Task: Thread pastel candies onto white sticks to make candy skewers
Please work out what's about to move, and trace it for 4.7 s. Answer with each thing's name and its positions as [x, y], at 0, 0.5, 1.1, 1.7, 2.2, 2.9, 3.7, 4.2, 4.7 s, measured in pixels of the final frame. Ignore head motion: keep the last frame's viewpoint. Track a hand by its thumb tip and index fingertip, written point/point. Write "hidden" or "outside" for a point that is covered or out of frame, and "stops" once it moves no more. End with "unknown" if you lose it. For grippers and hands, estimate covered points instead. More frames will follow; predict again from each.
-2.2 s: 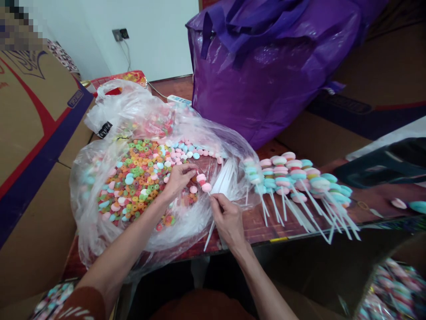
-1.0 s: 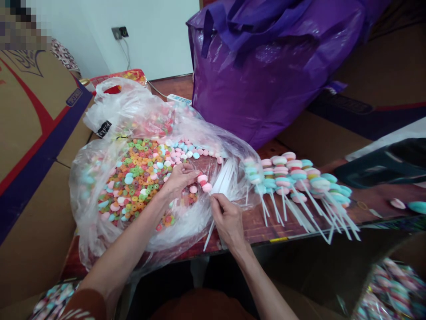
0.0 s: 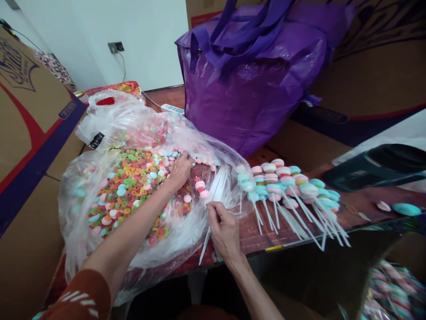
left hand: [191, 164]/[194, 163] [191, 163]/[196, 161] [188, 181]/[190, 180] [188, 180]/[191, 181] [189, 182]/[193, 180] [189, 184]/[195, 182] [180, 171]/[186, 171] [190, 178]/[192, 176] [192, 177]/[191, 168]
right hand: [211, 207]/[206, 210] [211, 207]/[206, 211] [206, 208]/[202, 213] [205, 208]/[201, 213] [206, 208]/[202, 214] [204, 205]/[202, 214] [202, 202]/[197, 201] [203, 204]/[195, 205] [209, 205]/[201, 209]

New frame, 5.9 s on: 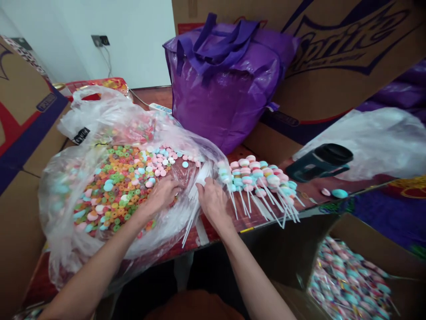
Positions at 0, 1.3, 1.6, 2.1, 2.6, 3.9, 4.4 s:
white skewer stick: hidden [189, 193] [186, 199] [180, 203] [178, 205] [165, 209] [164, 210]
blue and white marshmallow: hidden [176, 192] [173, 183] [169, 181] [166, 184] [161, 202] [160, 203]
left hand: [178, 187]/[183, 188] [175, 194]/[178, 198] [174, 180]/[173, 184] [170, 179]/[170, 177] [169, 183]/[170, 180] [149, 195]/[153, 194] [146, 195]/[151, 192]
right hand: [200, 186]/[202, 186] [190, 200]/[193, 206] [187, 202]/[186, 206] [182, 209]/[180, 214] [180, 211]/[173, 207] [165, 213]/[162, 212] [165, 216]/[161, 214]

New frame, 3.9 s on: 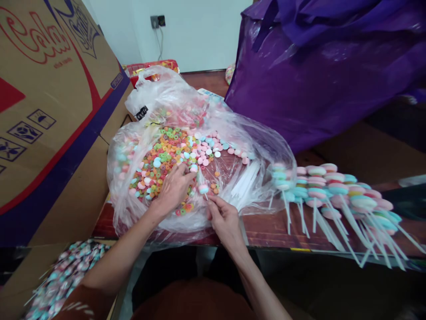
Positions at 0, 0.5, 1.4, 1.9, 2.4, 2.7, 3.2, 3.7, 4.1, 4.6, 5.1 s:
white skewer stick: [206, 197] [206, 198] [205, 205] [216, 199] [216, 198] [227, 197] [224, 198] [215, 200] [215, 199] [216, 197] [219, 195]
blue and white marshmallow: [204, 189] [203, 190] [202, 200] [214, 194] [214, 193] [226, 193] [223, 193] [214, 195] [214, 194] [214, 193] [218, 191]
orange gummy ring: hidden [191, 178] [200, 195] [213, 189] [213, 188] [226, 186] [222, 187] [212, 190] [212, 189] [215, 188] [217, 186]
blue and pink marshmallow: hidden hidden hidden hidden hidden [212, 170] [210, 179] [207, 171] [207, 177] [213, 188] [216, 182]
left hand: [191, 180]/[194, 180] [190, 179]/[194, 177] [204, 192]/[192, 187] [194, 168]/[199, 170] [201, 160]/[203, 161] [211, 170]/[213, 173] [206, 180]/[211, 185] [207, 178]/[210, 173] [204, 180]/[212, 178] [206, 191]/[219, 189] [203, 168]/[202, 170]
right hand: [208, 201]/[202, 200] [207, 203]/[201, 201] [205, 205]/[203, 215] [216, 198]/[216, 211] [217, 199]/[215, 210] [226, 198]/[222, 208] [223, 198]/[220, 208] [216, 202]/[213, 211] [215, 199]/[214, 210] [215, 194]/[215, 206] [220, 196]/[219, 207]

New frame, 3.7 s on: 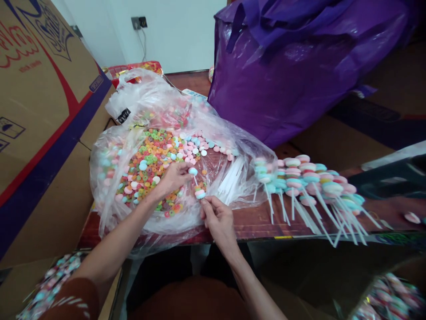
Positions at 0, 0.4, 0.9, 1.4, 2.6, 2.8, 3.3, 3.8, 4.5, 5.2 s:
white skewer stick: [202, 198] [202, 198] [202, 195] [205, 193] [204, 192] [203, 194] [200, 201] [199, 195] [211, 188] [213, 189]
blue and white marshmallow: [200, 194] [200, 193] [200, 192] [204, 189] [203, 187] [201, 189] [198, 198] [198, 192] [210, 185] [212, 185]
orange gummy ring: [198, 188] [198, 188] [201, 186] [203, 185] [202, 183] [200, 185] [195, 194] [197, 187] [204, 184] [210, 182]
blue and pink marshmallow: [193, 171] [194, 177] [199, 186] [202, 180] [201, 178] [198, 180] [191, 188] [195, 182] [208, 179] [209, 177]
red gummy ring: hidden hidden hidden hidden [196, 167] [195, 171] [187, 181] [191, 175] [206, 174] [207, 173]
left hand: [194, 177]/[196, 172] [191, 180]/[198, 177] [193, 190]/[205, 187] [189, 167]/[190, 169] [200, 170]/[198, 170] [198, 173]/[198, 172] [192, 183]/[189, 187] [196, 172]/[193, 183] [206, 168]/[209, 179] [189, 161]/[192, 155]
right hand: [203, 200]/[201, 209] [202, 198]/[201, 208] [202, 193]/[202, 204] [206, 194]/[206, 205] [206, 194]/[202, 198] [204, 197]/[200, 202] [204, 205]/[197, 208] [201, 199]/[198, 206] [211, 189]/[209, 198] [214, 191]/[212, 199]

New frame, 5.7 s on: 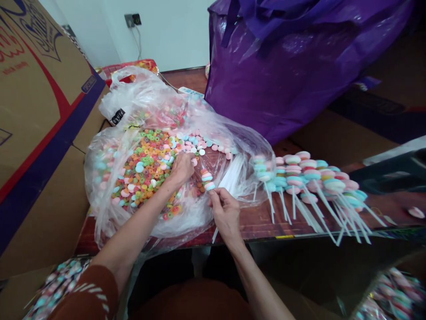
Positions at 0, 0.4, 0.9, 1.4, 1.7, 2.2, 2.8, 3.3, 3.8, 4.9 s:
white skewer stick: [211, 189] [209, 189] [206, 189] [206, 189] [207, 188] [207, 188] [364, 180] hidden hidden hidden
pink marshmallow: [194, 162] [197, 165] [195, 166] [198, 169] [199, 173] [204, 176] hidden hidden hidden hidden
left hand: [189, 163]/[195, 163] [194, 167]/[200, 163] [195, 168]/[199, 163] [194, 171]/[202, 169] [194, 175]/[203, 173] [200, 177]/[206, 173] [200, 175]/[199, 168] [197, 176]/[201, 171] [201, 157]/[205, 157] [200, 155]/[204, 152]
right hand: [211, 192]/[209, 200] [209, 192]/[208, 199] [207, 193]/[203, 197] [207, 192]/[205, 200] [208, 191]/[206, 199] [210, 191]/[206, 199] [368, 185]/[354, 185] [250, 183]/[245, 181] [230, 186]/[229, 176] [228, 187]/[226, 179]

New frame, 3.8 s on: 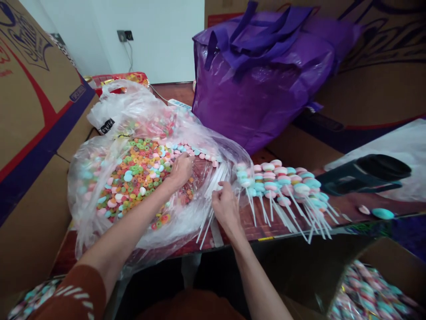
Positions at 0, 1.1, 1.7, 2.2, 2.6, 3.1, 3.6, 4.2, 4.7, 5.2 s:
white skewer stick: hidden hidden [197, 196] [194, 191] [192, 190] [195, 188] [200, 195] [198, 195] [197, 194] [188, 202]
white marshmallow: hidden hidden [187, 176] [186, 175] [188, 176] [193, 184] [199, 191] [196, 190] [195, 189] [185, 196]
left hand: [189, 165]/[193, 165] [189, 163]/[192, 161] [187, 178]/[189, 181] [190, 176]/[190, 175] [187, 177]/[191, 176] [188, 186]/[194, 187] [184, 196]/[185, 201] [159, 189]/[164, 189] [165, 194]/[166, 199] [165, 195]/[169, 199]
right hand: [216, 192]/[216, 183] [214, 193]/[213, 186] [204, 207]/[206, 218] [197, 199]/[190, 195] [195, 195]/[188, 192] [196, 191]/[188, 191] [202, 199]/[196, 196] [200, 200]/[194, 196] [198, 201]/[193, 196] [190, 208]/[184, 204]

